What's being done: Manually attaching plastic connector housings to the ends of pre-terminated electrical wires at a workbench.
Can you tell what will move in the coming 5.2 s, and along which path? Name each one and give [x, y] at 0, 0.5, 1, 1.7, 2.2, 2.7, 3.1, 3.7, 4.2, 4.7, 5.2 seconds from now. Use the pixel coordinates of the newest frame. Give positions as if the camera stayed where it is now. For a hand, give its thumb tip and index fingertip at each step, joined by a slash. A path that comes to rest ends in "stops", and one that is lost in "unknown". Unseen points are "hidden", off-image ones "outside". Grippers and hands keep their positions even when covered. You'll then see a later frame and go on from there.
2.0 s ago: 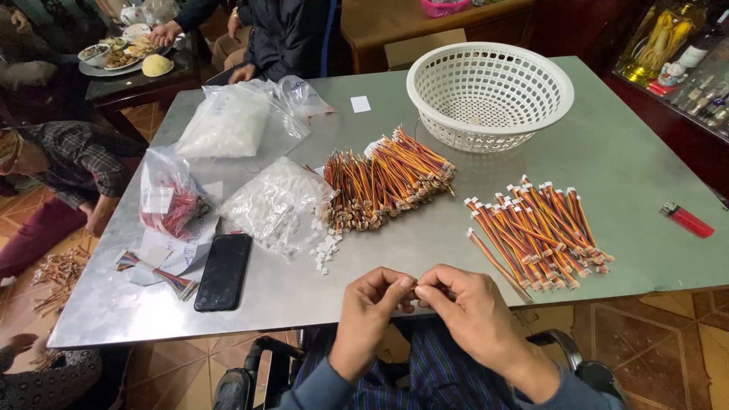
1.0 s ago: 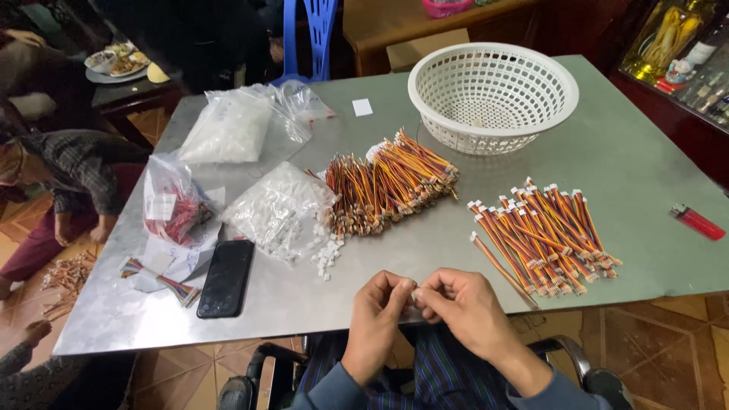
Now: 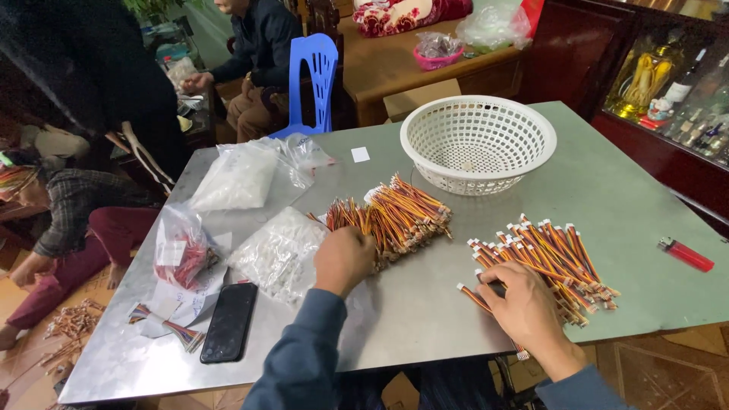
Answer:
red, yellow and black wire harness: hidden [379, 271] [387, 283] [390, 306] [376, 296] [401, 306] [410, 324] [418, 355] [418, 380] [425, 398] [429, 387]
left hand: [363, 240]/[361, 257] [383, 291]/[386, 292] [395, 314]/[392, 320] [377, 347]/[374, 354] [382, 325]/[384, 336] [399, 346]/[397, 358] [410, 372]/[406, 382] [412, 384]/[407, 383] [404, 332]/[406, 340] [412, 342]/[406, 346] [395, 333]/[390, 349]
right hand: [479, 288]/[484, 286] [472, 283]/[478, 272] [377, 271]/[378, 275] [403, 227]/[404, 244] [383, 288]/[377, 299] [389, 337]/[394, 341] [406, 322]/[410, 321] [410, 327]/[416, 334] [404, 342]/[411, 356] [404, 357]/[419, 370] [403, 348]/[406, 358]

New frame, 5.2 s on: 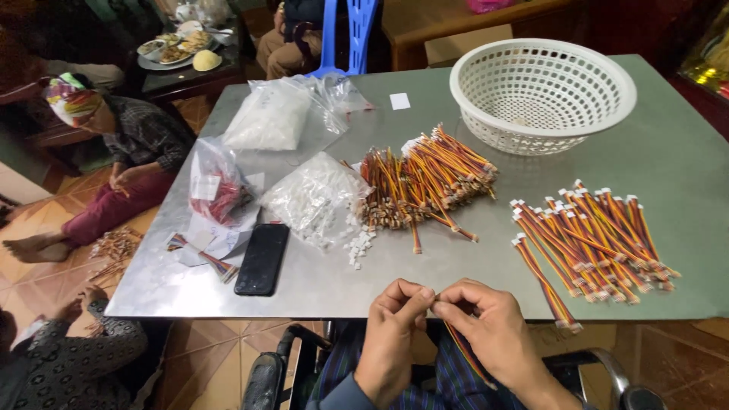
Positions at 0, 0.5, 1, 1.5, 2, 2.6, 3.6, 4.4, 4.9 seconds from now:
red, yellow and black wire harness: [461, 344] [475, 325] [488, 324] [486, 326] [488, 329] [472, 312] [470, 308] [447, 305] [451, 298]
left hand: [431, 289]/[424, 304] [367, 266]/[351, 268] [391, 278]/[394, 270] [435, 279]/[443, 281] [438, 283]/[445, 287] [442, 294]/[447, 288] [442, 290]/[447, 290] [439, 285]/[443, 294] [436, 281]/[442, 295]
right hand: [437, 304]/[439, 314] [443, 295]/[449, 307] [451, 292]/[457, 305] [454, 298]/[449, 305] [455, 301]/[453, 308] [458, 303]/[465, 318] [454, 295]/[458, 310] [444, 296]/[447, 308] [441, 299]/[448, 307]

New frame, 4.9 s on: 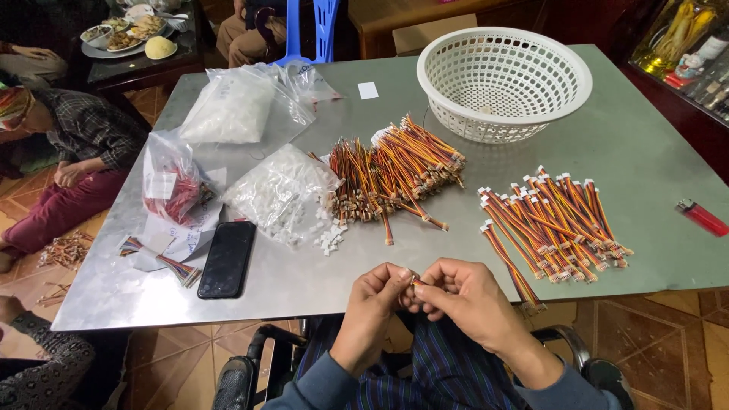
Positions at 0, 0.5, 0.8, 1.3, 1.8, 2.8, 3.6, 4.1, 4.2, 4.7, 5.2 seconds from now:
red, yellow and black wire harness: [424, 287] [444, 313] [458, 324] [438, 298] [502, 262] [531, 265] stops
red, yellow and black wire harness: [386, 224] [386, 224] [386, 224] [386, 224] [386, 224] [357, 249] [409, 247] [420, 272] [421, 280] [416, 344] [432, 353]
red, yellow and black wire harness: [424, 216] [424, 216] [424, 216] [424, 216] [424, 216] [403, 214] [417, 216] stops
small white connector housing: [411, 279] [412, 278] [411, 280] [409, 280] [473, 241] [496, 228] stops
left hand: [409, 271]/[415, 285] [411, 273]/[415, 289] [413, 274]/[412, 291] [408, 272]/[407, 287] [409, 235]/[376, 234] [326, 273]/[344, 266] [405, 289]/[392, 271] [415, 318]/[399, 286] [413, 329]/[400, 295] [414, 293]/[410, 295] [420, 293]/[410, 302]
right hand: [415, 289]/[421, 296] [419, 286]/[419, 297] [421, 286]/[423, 301] [420, 290]/[421, 305] [482, 252]/[491, 265] [423, 228]/[418, 211] [395, 287]/[399, 297] [410, 279]/[415, 286] [416, 275]/[419, 280] [402, 310]/[406, 319] [409, 314]/[428, 327]

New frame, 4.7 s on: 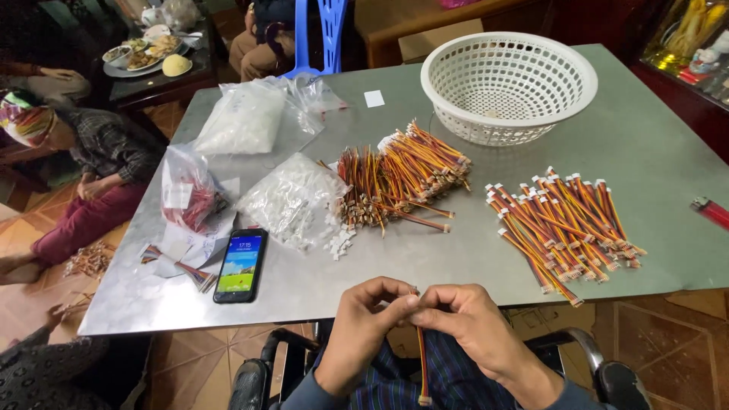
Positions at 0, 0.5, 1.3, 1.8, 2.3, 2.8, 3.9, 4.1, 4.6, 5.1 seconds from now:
red, yellow and black wire harness: [423, 347] [438, 356] [445, 295] [449, 291] [451, 298] [455, 300] [449, 299] [448, 299] [431, 297] [431, 293]
small white connector housing: hidden hidden hidden [398, 279] [418, 280] [420, 283] stops
left hand: [420, 297]/[416, 299] [425, 297]/[416, 306] [338, 257]/[331, 258] [401, 281]/[402, 276] [412, 274]/[422, 274] [416, 277]/[426, 281] [419, 284]/[426, 283] [420, 284]/[429, 283] [420, 279]/[426, 291] [414, 275]/[420, 290]
right hand: [408, 315]/[413, 323] [416, 318]/[435, 331] [431, 287]/[431, 295] [436, 283]/[438, 295] [435, 288]/[432, 300] [434, 289]/[433, 300] [430, 289]/[431, 301] [431, 290]/[433, 303] [427, 291]/[424, 300] [424, 294]/[427, 302]

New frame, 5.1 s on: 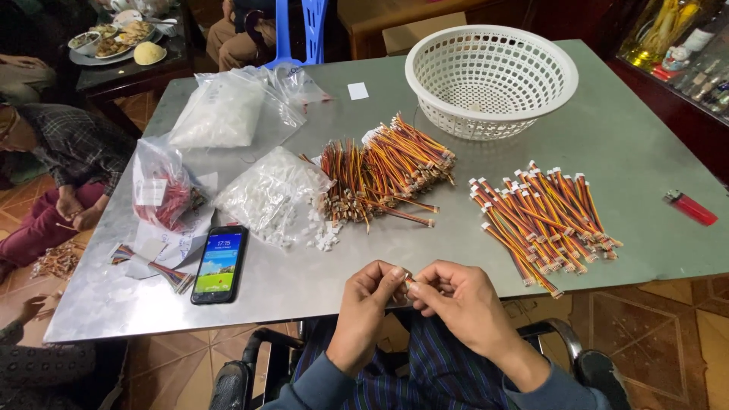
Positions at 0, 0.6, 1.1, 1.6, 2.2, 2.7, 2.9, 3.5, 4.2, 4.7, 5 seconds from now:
red, yellow and black wire harness: [417, 287] [484, 220] [490, 225] [496, 230] stops
red, yellow and black wire harness: [408, 216] [408, 216] [408, 216] [400, 213] [405, 239] [409, 246] [413, 251] [420, 289] [421, 347] [405, 290] [439, 317]
small white connector housing: [408, 279] [459, 210] hidden hidden [455, 215] stops
left hand: [400, 269]/[406, 285] [388, 254]/[393, 250] [414, 261]/[414, 275] [403, 263]/[408, 266] [411, 276]/[406, 290] [405, 292]/[401, 304] [404, 300]/[400, 312] [411, 340]/[400, 350] [407, 288]/[406, 298] [399, 277]/[394, 292] [393, 286]/[385, 268]
right hand: [410, 288]/[413, 296] [465, 219]/[465, 227] [413, 277]/[418, 289] [404, 225]/[413, 213] [398, 264]/[402, 271] [396, 280]/[400, 287] [399, 282]/[404, 290] [418, 265]/[420, 271] [401, 302]/[422, 318] [402, 292]/[402, 300] [407, 286]/[408, 292]

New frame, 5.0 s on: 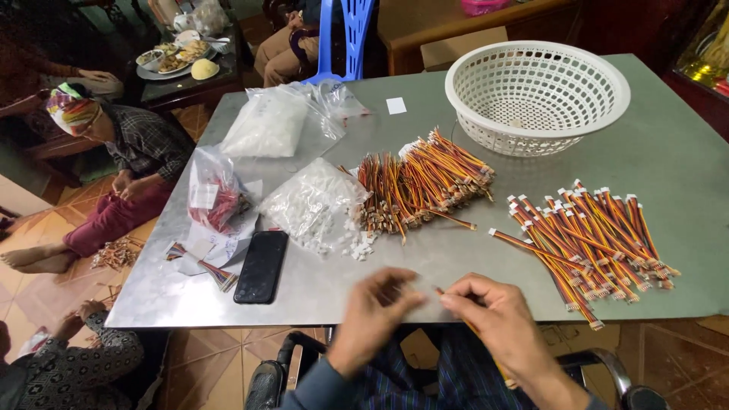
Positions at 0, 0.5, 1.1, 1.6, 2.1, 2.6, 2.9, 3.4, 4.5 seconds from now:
red, yellow and black wire harness: [475, 334] [490, 326] [476, 316] [472, 317] [474, 316] [477, 318] [477, 316] stops
left hand: [427, 299]/[420, 281] [344, 250]/[342, 249] [433, 290]/[432, 288] [437, 288]/[446, 291] [439, 294]/[447, 295] [445, 303]/[451, 298] [443, 298]/[448, 296] [443, 295]/[448, 295] [445, 292]/[449, 294]
right hand: [440, 300]/[442, 306] [458, 295]/[462, 311] [453, 304]/[454, 315] [455, 305]/[453, 315] [461, 307]/[466, 324] [459, 309]/[462, 324] [462, 307]/[461, 319] [459, 304]/[457, 312] [454, 299]/[456, 313]

